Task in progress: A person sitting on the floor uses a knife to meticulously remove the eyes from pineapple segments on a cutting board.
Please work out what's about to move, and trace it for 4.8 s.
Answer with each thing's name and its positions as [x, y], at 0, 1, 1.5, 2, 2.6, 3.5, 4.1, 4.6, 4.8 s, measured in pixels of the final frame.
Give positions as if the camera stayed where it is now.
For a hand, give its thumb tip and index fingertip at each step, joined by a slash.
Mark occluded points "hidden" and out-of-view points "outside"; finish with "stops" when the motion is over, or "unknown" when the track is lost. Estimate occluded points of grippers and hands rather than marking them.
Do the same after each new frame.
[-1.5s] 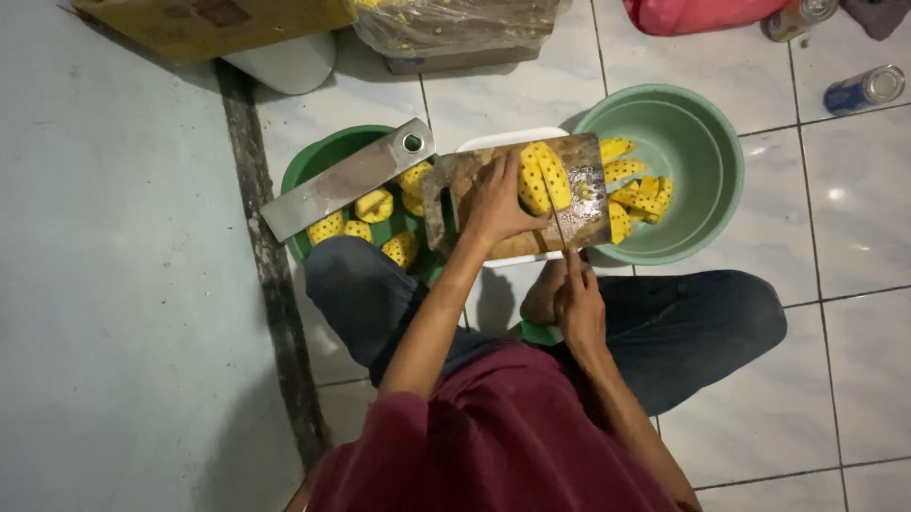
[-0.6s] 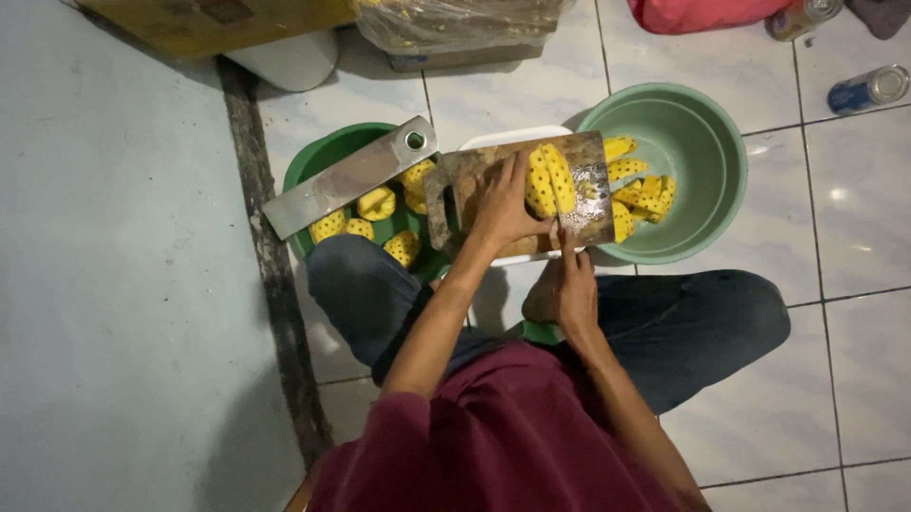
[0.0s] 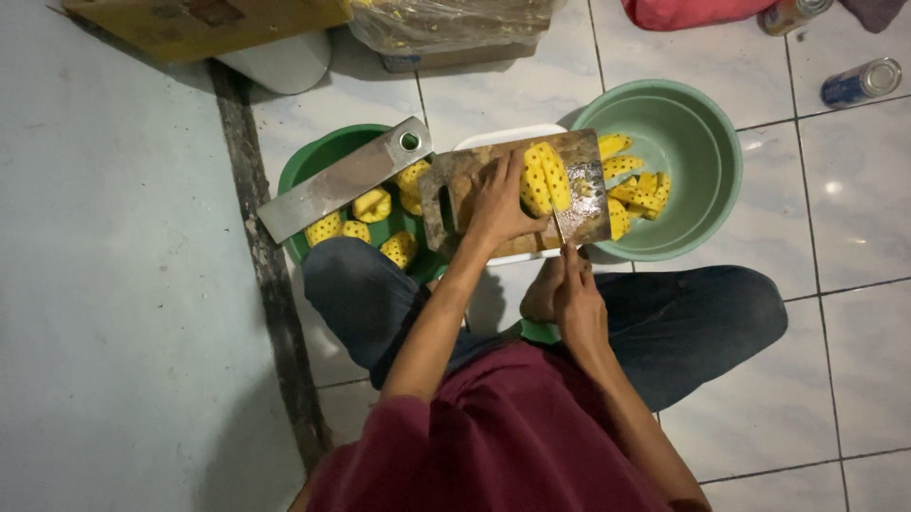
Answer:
kitchen knife: [559, 230] [550, 201] [550, 205] [544, 189] [555, 232] [548, 211] [555, 220] [554, 221] [558, 235]
left hand: [545, 217]/[523, 148] [536, 214]/[516, 146] [532, 219]/[515, 148] [517, 219]/[514, 151] [540, 215]/[516, 145] stops
right hand: [565, 291]/[571, 247] [560, 255]/[560, 205] [563, 269]/[562, 210] [557, 244]/[558, 195] [561, 296]/[567, 247] [559, 263]/[554, 217] [565, 282]/[560, 232] [565, 281]/[564, 229] [565, 299]/[565, 249]

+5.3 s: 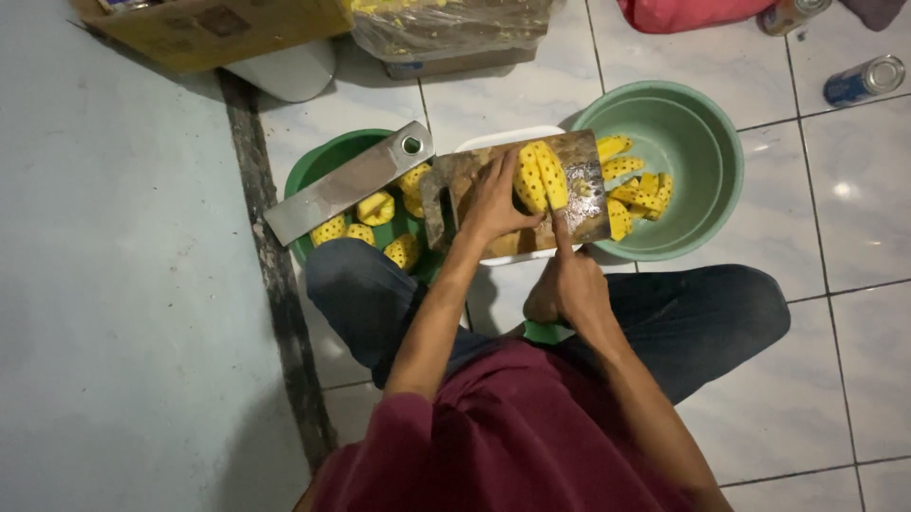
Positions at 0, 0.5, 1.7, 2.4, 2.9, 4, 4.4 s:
kitchen knife: [552, 209] [550, 205] [552, 208] [561, 245] [557, 230] [561, 239] [553, 195]
right hand: [557, 268]/[560, 215] [564, 261]/[561, 208] [563, 267]/[561, 213] [571, 316]/[576, 269] [561, 281]/[567, 241] [562, 304]/[570, 255] [559, 249]/[558, 201]

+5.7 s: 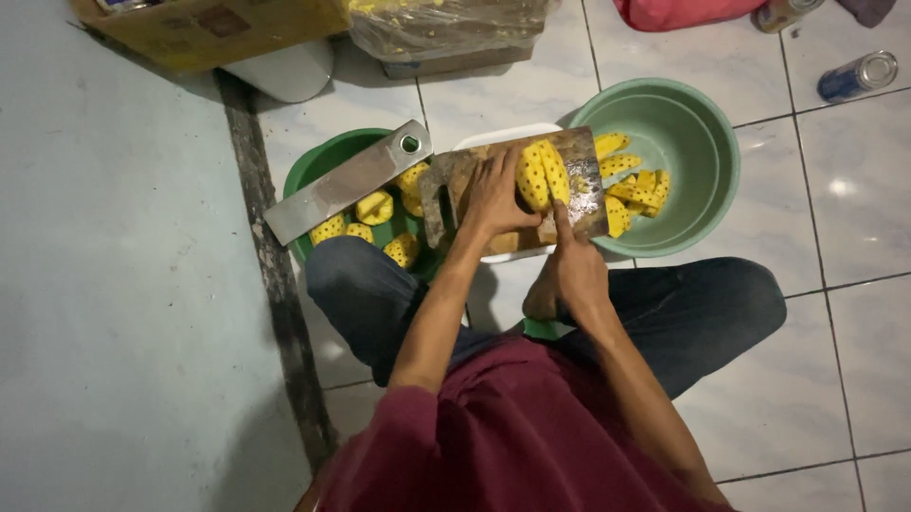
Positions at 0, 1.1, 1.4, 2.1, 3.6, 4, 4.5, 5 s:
kitchen knife: [552, 196] [559, 217] [559, 219] [549, 189] [565, 241] [564, 226] [558, 201] [554, 193]
right hand: [562, 250]/[562, 203] [570, 276]/[568, 222] [571, 271]/[566, 223] [559, 242]/[556, 198] [574, 311]/[580, 267] [571, 283]/[573, 237] [568, 247]/[564, 209] [565, 239]/[561, 199]

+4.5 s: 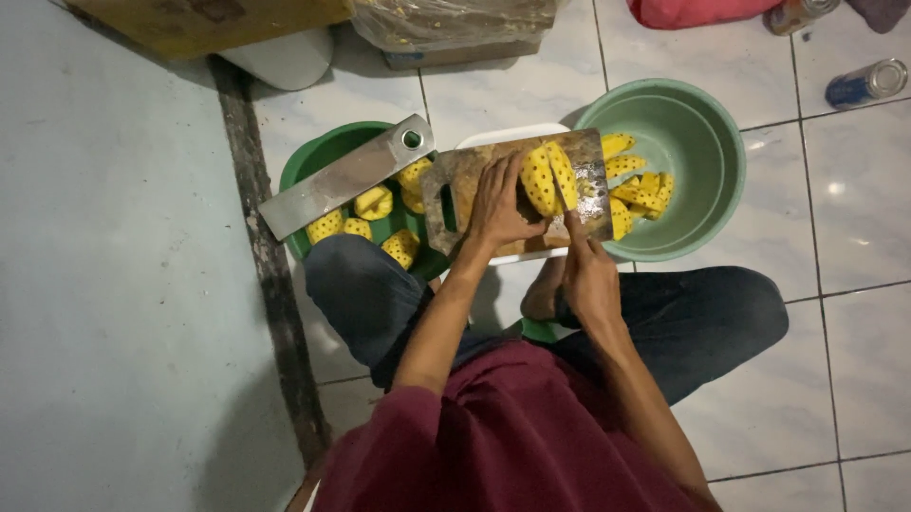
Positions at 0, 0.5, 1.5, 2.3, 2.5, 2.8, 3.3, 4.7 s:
kitchen knife: [562, 202] [558, 194] [585, 272] [561, 195] [552, 177] [559, 196] [574, 238] [555, 180]
right hand: [570, 250]/[568, 211] [569, 241]/[565, 200] [600, 336]/[598, 293] [571, 254]/[568, 203] [568, 236]/[563, 185] [574, 256]/[567, 201] [595, 309]/[588, 256] [573, 243]/[568, 189]

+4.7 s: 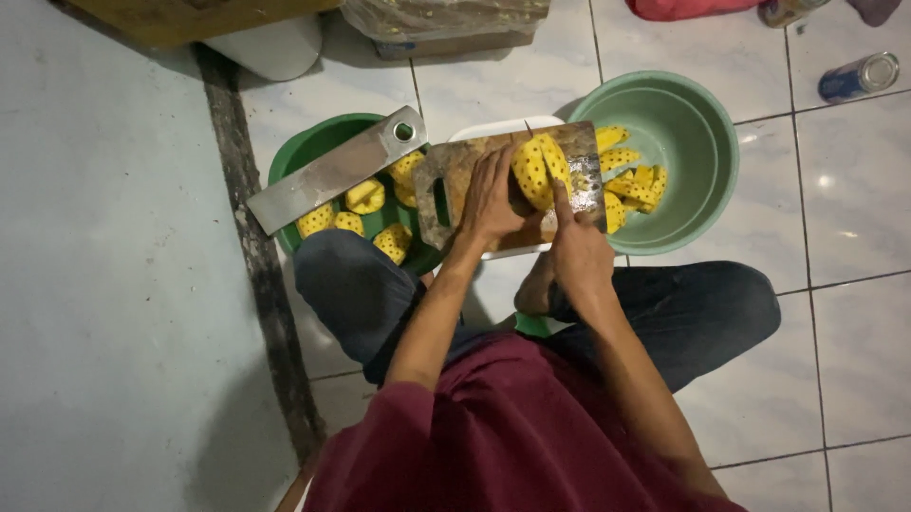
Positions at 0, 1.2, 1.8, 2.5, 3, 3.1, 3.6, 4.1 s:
kitchen knife: [549, 175] [587, 245] [561, 209] [561, 210] [546, 157] [550, 159] [554, 173] [562, 209]
right hand: [568, 239]/[563, 184] [604, 308]/[603, 267] [572, 265]/[570, 223] [568, 262]/[568, 221] [564, 218]/[558, 170] [564, 217]/[560, 174] [567, 229]/[562, 187] [579, 264]/[569, 224]

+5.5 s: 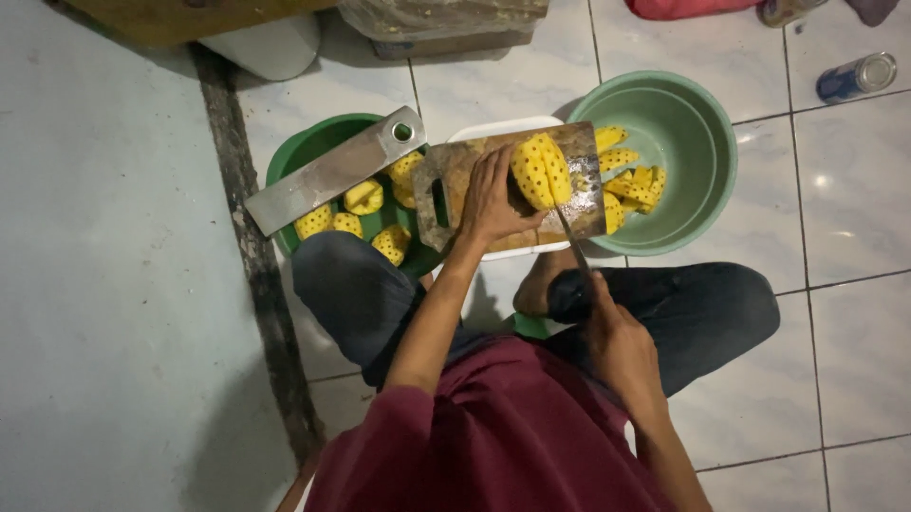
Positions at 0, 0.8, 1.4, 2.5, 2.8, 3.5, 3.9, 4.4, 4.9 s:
kitchen knife: [578, 253] [575, 222] [569, 229] [572, 244] [592, 254] [585, 218] [578, 210] [585, 206] [568, 203]
right hand: [594, 320]/[595, 274] [590, 284]/[584, 243] [587, 289]/[581, 249] [588, 313]/[586, 265] [605, 320]/[605, 278] [589, 274]/[593, 229] [585, 264]/[590, 222] [590, 261]/[595, 216] [581, 259]/[573, 214]

